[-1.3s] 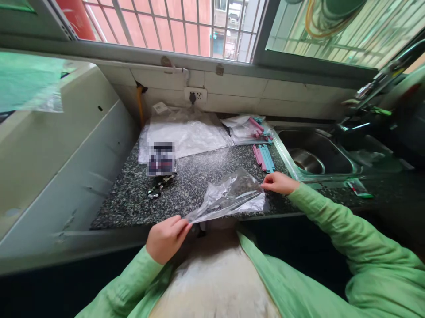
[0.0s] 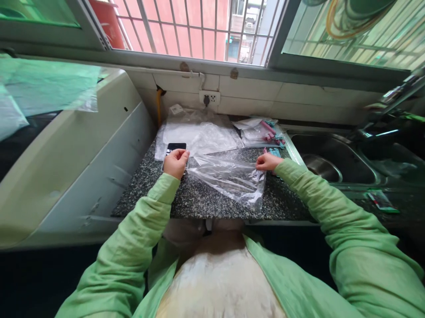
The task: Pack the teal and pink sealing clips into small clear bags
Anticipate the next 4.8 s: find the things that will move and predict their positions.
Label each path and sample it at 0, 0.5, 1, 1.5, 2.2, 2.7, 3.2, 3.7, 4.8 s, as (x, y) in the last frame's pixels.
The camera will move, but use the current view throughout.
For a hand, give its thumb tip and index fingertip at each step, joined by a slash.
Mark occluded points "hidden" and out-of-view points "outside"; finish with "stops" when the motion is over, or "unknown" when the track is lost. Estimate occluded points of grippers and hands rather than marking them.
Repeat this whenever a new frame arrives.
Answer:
small clear plastic bag: (231, 179) (235, 179) (234, 177) (233, 170) (229, 163) (238, 169) (241, 170) (249, 178) (249, 195)
right hand: (255, 170)/(257, 171) (227, 152)/(230, 151) (218, 148)/(218, 149) (230, 139)/(232, 140) (229, 136)/(228, 138) (250, 141)/(249, 140) (271, 171)/(266, 167) (282, 178)/(281, 179) (298, 199)/(296, 201)

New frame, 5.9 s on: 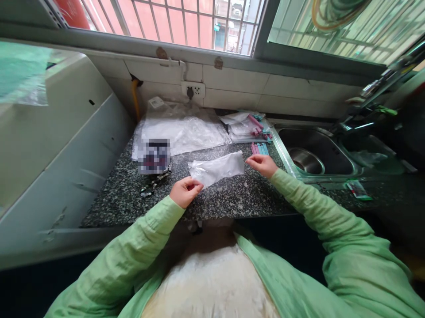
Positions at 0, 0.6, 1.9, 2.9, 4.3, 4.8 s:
small clear plastic bag: (218, 168) (213, 173) (215, 177) (215, 181) (217, 194) (217, 193)
left hand: (204, 185)/(202, 188) (195, 187)/(191, 191) (195, 194)/(190, 195) (196, 202)/(196, 200) (190, 211)/(195, 201) (193, 204)/(198, 202)
right hand: (244, 162)/(244, 163) (247, 187)/(248, 189) (233, 158)/(232, 159) (233, 196)/(232, 195) (245, 201)/(241, 201) (244, 190)/(243, 191)

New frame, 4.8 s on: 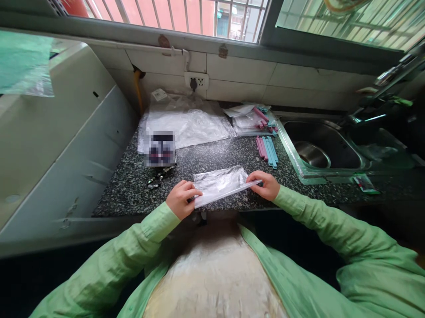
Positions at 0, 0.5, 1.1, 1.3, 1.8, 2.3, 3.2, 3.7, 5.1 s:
small clear plastic bag: (222, 185) (218, 177) (214, 177) (213, 178) (214, 178) (213, 177) (217, 176) (233, 179) (219, 174)
left hand: (199, 196)/(203, 194) (197, 188)/(193, 195) (196, 191)/(189, 199) (194, 187)/(189, 188) (202, 194)/(199, 190) (199, 191)/(197, 193) (213, 199)/(211, 203) (245, 198)/(239, 198) (206, 165)/(203, 168)
right hand: (249, 184)/(248, 184) (241, 172)/(242, 168) (241, 173)/(240, 161) (238, 176)/(235, 172) (232, 185)/(233, 182) (235, 179)/(235, 179) (240, 167)/(240, 167) (235, 181)/(244, 184) (215, 165)/(216, 167)

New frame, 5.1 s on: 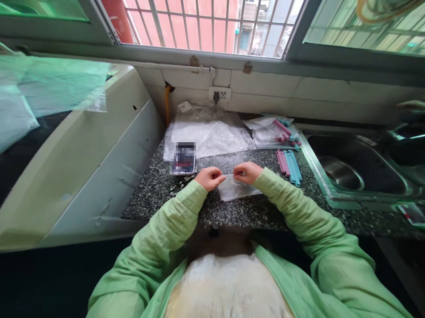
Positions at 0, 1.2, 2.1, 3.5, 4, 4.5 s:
small clear plastic bag: (238, 186) (235, 189) (235, 187) (231, 192) (234, 189) (232, 194)
left hand: (225, 177)/(221, 179) (229, 181)/(222, 185) (228, 182)/(220, 186) (229, 186)/(224, 188) (229, 185)/(222, 188) (232, 190)/(223, 192)
right hand: (234, 177)/(234, 179) (234, 179)/(233, 179) (237, 176)/(236, 176) (235, 179)/(235, 178) (243, 171)/(243, 173) (241, 174)/(242, 176)

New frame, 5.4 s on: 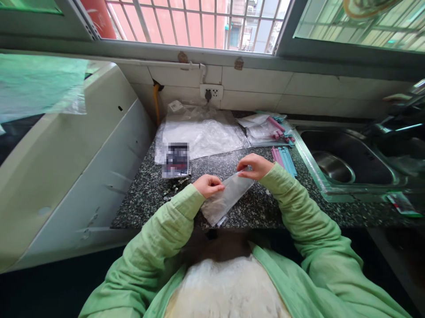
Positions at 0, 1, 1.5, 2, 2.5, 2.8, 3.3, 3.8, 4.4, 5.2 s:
small clear plastic bag: (226, 198) (224, 205) (222, 198) (223, 198) (220, 208) (220, 207) (219, 199) (219, 202) stops
left hand: (227, 188)/(222, 192) (231, 186)/(224, 190) (227, 180)/(221, 185) (227, 181)/(220, 187) (226, 178)/(220, 183) (223, 176)/(218, 182) (217, 170)/(216, 175) (219, 172)/(217, 179) (218, 171)/(218, 174) (218, 169)/(218, 174)
right hand: (238, 175)/(238, 173) (233, 174)/(234, 175) (232, 171)/(234, 172) (233, 171)/(237, 173) (227, 177)/(232, 179) (226, 177)/(231, 177) (227, 174)/(230, 174) (230, 173)/(227, 168) (226, 175)/(230, 176) (226, 173)/(229, 175)

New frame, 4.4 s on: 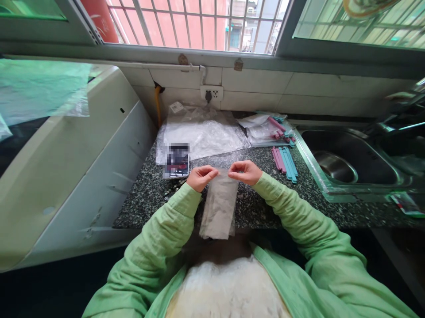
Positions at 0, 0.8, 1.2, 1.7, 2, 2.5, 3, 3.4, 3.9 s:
small clear plastic bag: (220, 204) (220, 203) (219, 204) (218, 201) (219, 198) stops
pink sealing clip: (276, 159) (276, 159) (276, 159) (276, 159) (276, 159) (276, 159) (275, 155) (259, 159) (253, 163)
right hand: (226, 175)/(230, 176) (226, 173)/(229, 175) (226, 174)/(228, 175) (230, 170)/(231, 173) (231, 168)/(233, 170) (275, 158)/(279, 156) (273, 161)/(278, 156) (263, 164)/(267, 161) (254, 168)/(255, 166)

